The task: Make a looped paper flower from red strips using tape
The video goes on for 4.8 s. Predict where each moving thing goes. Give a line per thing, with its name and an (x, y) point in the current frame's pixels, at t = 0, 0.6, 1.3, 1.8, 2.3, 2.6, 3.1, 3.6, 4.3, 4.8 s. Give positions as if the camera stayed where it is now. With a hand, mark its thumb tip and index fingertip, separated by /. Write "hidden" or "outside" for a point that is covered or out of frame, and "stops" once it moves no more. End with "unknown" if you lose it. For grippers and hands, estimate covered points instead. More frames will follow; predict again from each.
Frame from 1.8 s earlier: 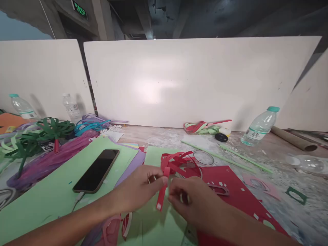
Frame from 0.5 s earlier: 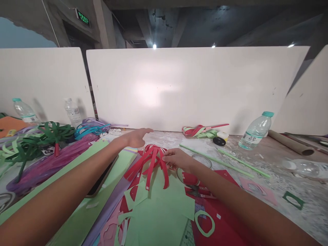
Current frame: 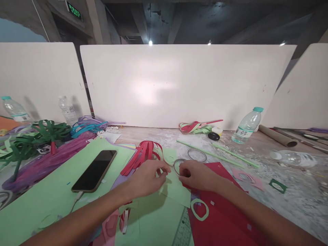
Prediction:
thin white tape roll: (182, 167) (182, 167) (179, 158) (174, 191) (171, 200) (171, 200) (170, 200) (171, 200) stops
pink-handled snips: (197, 181) (195, 181) (205, 157) (197, 176) (188, 179) (187, 178) (186, 178) (186, 178) (184, 181) (185, 183)
left hand: (164, 174)/(172, 175) (168, 172)/(175, 166) (168, 170)/(170, 173) (166, 178)/(175, 177) (171, 188)/(174, 190) (170, 189)/(174, 191) (169, 188)/(173, 190) (169, 188)/(175, 189) (165, 178)/(170, 179) (167, 179)/(171, 180)
right hand: (185, 179)/(187, 181) (204, 187)/(203, 183) (192, 159)/(187, 150) (182, 180)/(182, 183) (177, 184)/(176, 188) (176, 183)/(175, 186) (175, 183)/(175, 187) (174, 183)/(174, 187) (182, 183)/(184, 187) (181, 185)/(180, 186)

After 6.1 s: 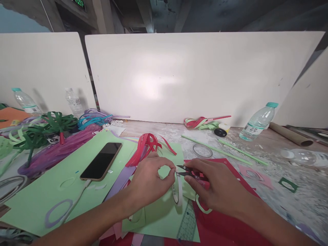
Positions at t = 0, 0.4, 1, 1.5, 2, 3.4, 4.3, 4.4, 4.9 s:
red paper strip flower: (147, 144) (147, 144) (147, 144) (147, 144) (147, 145) (155, 150) stops
thin white tape roll: (177, 189) (193, 196) stops
pink-handled snips: (192, 174) (202, 164) (211, 172) stops
left hand: (171, 170)/(176, 171) (172, 171)/(176, 174) (173, 175)/(175, 177) (158, 152)/(159, 155) (143, 154)/(135, 158) (178, 170)/(176, 177) (171, 172)/(172, 176) (171, 172)/(172, 178) (172, 173)/(170, 182)
right hand: (187, 177)/(185, 171) (198, 167)/(201, 171) (180, 173)/(185, 182) (184, 167)/(191, 175) (183, 164)/(189, 171) (177, 173)/(179, 176) (178, 178)/(178, 183) (178, 178)/(178, 183) (177, 180)/(179, 186)

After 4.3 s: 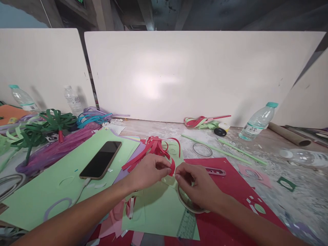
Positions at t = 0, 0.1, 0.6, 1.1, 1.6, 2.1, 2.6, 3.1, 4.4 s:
red paper strip flower: (154, 148) (155, 148) (154, 148) (154, 148) (155, 147) (157, 145) (150, 146) (153, 140) (153, 143)
left hand: (171, 170)/(173, 175) (172, 170)/(172, 177) (173, 171)/(171, 180) (174, 172)/(173, 182) (175, 177)/(175, 180) (163, 153)/(163, 153) (140, 154)/(140, 153) (165, 153)/(166, 158) (166, 150)/(173, 147)
right hand: (178, 177)/(178, 181) (178, 177)/(178, 182) (178, 178)/(179, 184) (177, 179)/(177, 183) (177, 178)/(177, 182) (178, 169)/(175, 170) (167, 155)/(165, 158) (172, 149)/(171, 150) (191, 175)/(193, 180)

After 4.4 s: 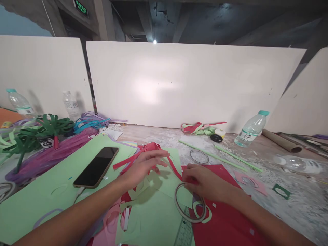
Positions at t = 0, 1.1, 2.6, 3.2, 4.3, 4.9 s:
thin white tape roll: (190, 202) (174, 169) (176, 185) (176, 186) (164, 189) (166, 192)
pink-handled snips: (205, 179) (205, 179) (205, 179) (205, 179) hidden (187, 182)
left hand: (163, 158)/(170, 154) (168, 168)/(169, 172) (170, 179)/(175, 179) (169, 178)/(174, 180) (160, 171)/(164, 171) (163, 173)/(166, 174)
right hand: (188, 183)/(191, 188) (186, 173)/(181, 170) (176, 201)/(185, 208) (175, 202)/(184, 208) unknown

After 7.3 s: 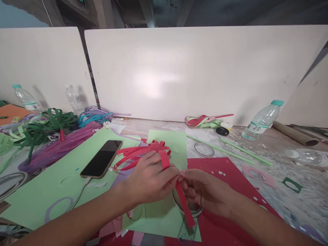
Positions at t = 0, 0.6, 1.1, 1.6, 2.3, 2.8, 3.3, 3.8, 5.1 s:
red paper strip flower: (155, 149) (154, 150) (152, 154) (163, 153) stops
left hand: (173, 172)/(176, 173) (169, 163)/(178, 161) (169, 162)/(169, 139) (171, 161)/(171, 149) (172, 160)/(170, 170) (173, 163)/(173, 174) (174, 163)/(174, 174) (174, 164)/(176, 173) (175, 167)/(176, 174)
right hand: (181, 172)/(185, 183) (182, 167)/(190, 176) (182, 161)/(178, 160) (185, 164)/(176, 151) (178, 167)/(180, 173) (176, 166)/(178, 175) (175, 166)/(176, 174) (175, 166)/(176, 173) (176, 169)/(178, 175)

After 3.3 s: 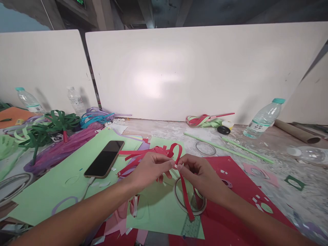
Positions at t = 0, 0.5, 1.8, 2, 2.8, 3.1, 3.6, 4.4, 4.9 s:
red paper strip flower: (163, 151) (163, 152) (164, 152) (164, 152) (165, 151) (166, 151) (159, 158) (168, 134) (168, 139)
left hand: (177, 162)/(177, 173) (176, 163)/(178, 171) (177, 166)/(178, 172) (178, 167)/(178, 172) (177, 164)/(174, 168) (178, 169)/(170, 163) (152, 155)/(154, 150) (175, 135)/(178, 137) (176, 142)/(170, 140)
right hand: (177, 165)/(178, 173) (177, 165)/(179, 172) (178, 168)/(181, 174) (178, 169)/(180, 174) (180, 159)/(181, 167) (179, 159)/(185, 170) (178, 169)/(183, 176) (168, 123)/(169, 127) (169, 128)/(172, 133)

